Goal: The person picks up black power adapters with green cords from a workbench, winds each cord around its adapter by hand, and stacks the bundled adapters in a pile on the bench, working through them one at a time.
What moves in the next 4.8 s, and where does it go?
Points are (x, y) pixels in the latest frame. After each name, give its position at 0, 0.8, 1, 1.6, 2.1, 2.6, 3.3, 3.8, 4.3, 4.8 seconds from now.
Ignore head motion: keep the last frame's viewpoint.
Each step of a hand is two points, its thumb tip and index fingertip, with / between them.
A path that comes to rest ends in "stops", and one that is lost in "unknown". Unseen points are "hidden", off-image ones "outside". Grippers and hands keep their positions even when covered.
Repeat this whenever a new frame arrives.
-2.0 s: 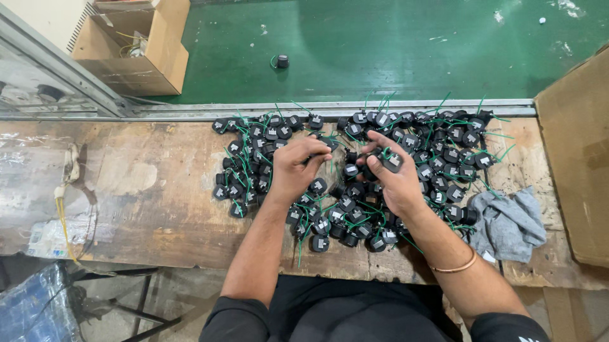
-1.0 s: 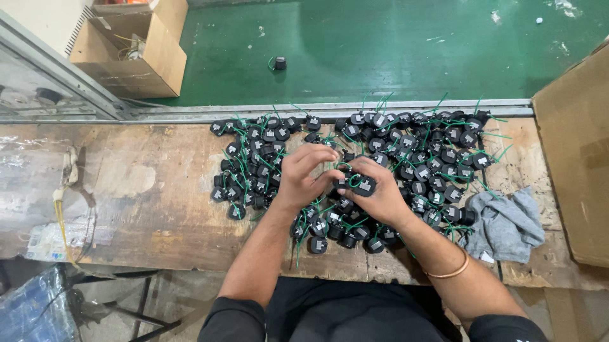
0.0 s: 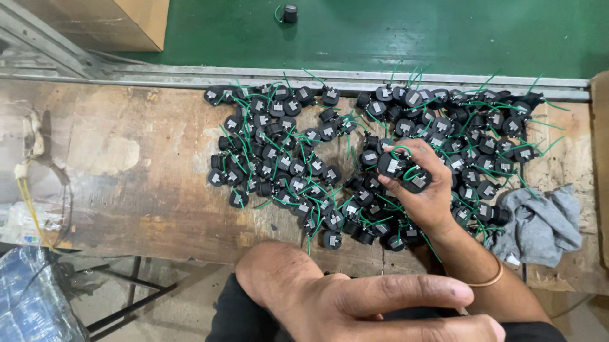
black adapter with green cord: (416, 179) (446, 127) (445, 128) (435, 127) (446, 138) (434, 142) (434, 129) (447, 140) outside hidden
black adapter with green cord: (392, 164) (412, 149) (411, 149) (405, 158) (412, 161) (404, 163) hidden hidden hidden hidden
black adapter with green cord: (330, 96) hidden hidden (413, 141) (419, 145) (399, 148) (429, 150) (441, 165) hidden hidden
black adapter with green cord: hidden hidden hidden hidden hidden hidden (408, 138) (409, 139) outside hidden
left hand: (424, 325)/(475, 331) (332, 115)/(339, 112) (334, 106)/(338, 103) (418, 120)/(430, 108) (416, 137)/(405, 122) (330, 134)/(326, 118) (415, 118)/(427, 102) (421, 129)/(410, 115) (340, 133)/(351, 123) (355, 123)/(362, 111)
right hand: (379, 178)/(389, 152) (435, 138)/(440, 115) (431, 138)/(438, 114) (427, 141)/(417, 119) (430, 153)/(442, 121) (413, 156)/(429, 119) (408, 150)/(428, 114) (405, 151)/(454, 126) outside outside

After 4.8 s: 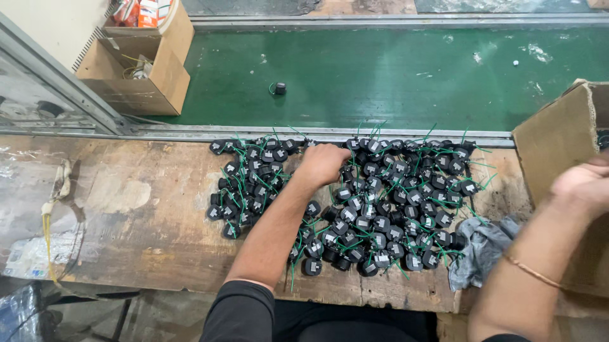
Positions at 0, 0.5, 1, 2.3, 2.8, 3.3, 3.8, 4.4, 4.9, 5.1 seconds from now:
black adapter with green cord: (336, 175) (340, 176) (340, 165) (387, 184) (410, 174) (406, 178) hidden hidden hidden hidden
black adapter with green cord: hidden hidden hidden hidden hidden (356, 163) (379, 175) (401, 183) (398, 182) (423, 173)
left hand: (337, 171)/(342, 161) (333, 172)/(342, 168) (333, 157)/(338, 153) (390, 177)/(387, 167) (341, 179)/(343, 160) (355, 160)/(357, 156) (386, 169)/(384, 153) (397, 178)/(394, 168) (397, 173)/(398, 156) (351, 142)/(350, 128)
right hand: outside (382, 185)/(382, 166) (387, 184)/(388, 156) (380, 192)/(388, 170) (402, 178)/(408, 154) (386, 190)/(391, 159) (378, 201)/(378, 179) (393, 182)/(402, 167) (383, 190)/(406, 174) (399, 177)/(431, 163)

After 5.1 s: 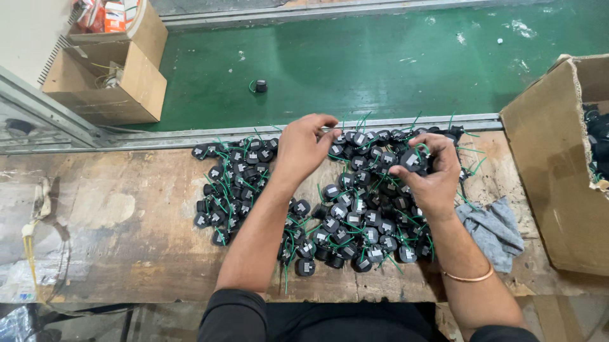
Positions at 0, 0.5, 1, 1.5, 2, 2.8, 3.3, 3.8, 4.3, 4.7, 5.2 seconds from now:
black adapter with green cord: (325, 151) (330, 160) (334, 168) (400, 176) (392, 183) (398, 178) (397, 181) (401, 181) (403, 178) (397, 189) (405, 189)
black adapter with green cord: hidden hidden hidden hidden hidden hidden hidden hidden (320, 167) (377, 181) (383, 184)
left hand: (338, 135)/(336, 121) (326, 168)/(324, 153) (339, 155)/(350, 146) (387, 160)/(396, 151) (394, 174)/(375, 161) (403, 176)/(402, 157) (330, 170)/(320, 151) (252, 138)/(253, 137) (322, 156)/(328, 148) (383, 160)/(395, 150) (394, 180)/(382, 164)
right hand: (388, 167)/(419, 151) (387, 166)/(388, 153) (381, 171)/(391, 142) (376, 180)/(385, 167) (373, 190)/(381, 170) (384, 182)/(384, 157) (372, 185)/(387, 168) (373, 184)/(385, 169) (373, 181)/(382, 150) (370, 196)/(382, 178) (376, 199)/(382, 181)

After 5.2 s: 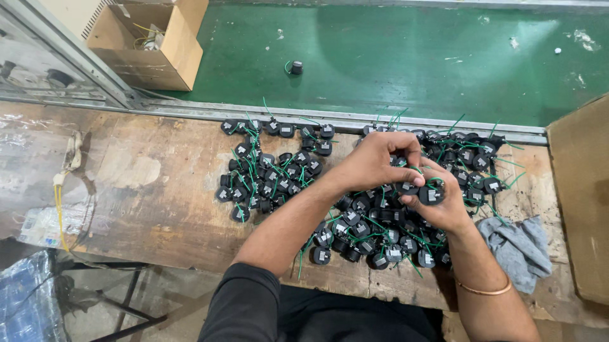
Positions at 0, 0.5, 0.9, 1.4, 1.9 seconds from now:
black adapter with green cord: (431, 194) (455, 182) (467, 175) (454, 173) (460, 176)
black adapter with green cord: (409, 186) (437, 167) (451, 157) (441, 151) (455, 155)
black adapter with green cord: (324, 147) (324, 147) (326, 149) (395, 172) (431, 171)
left hand: (423, 183)/(412, 165) (314, 157)/(310, 142) (316, 150)/(322, 145) (383, 159)/(393, 151) (415, 142)/(430, 130)
right hand: (399, 200)/(407, 183) (428, 181)/(427, 156) (448, 172)/(443, 145) (437, 174)/(433, 141) (443, 180)/(444, 146)

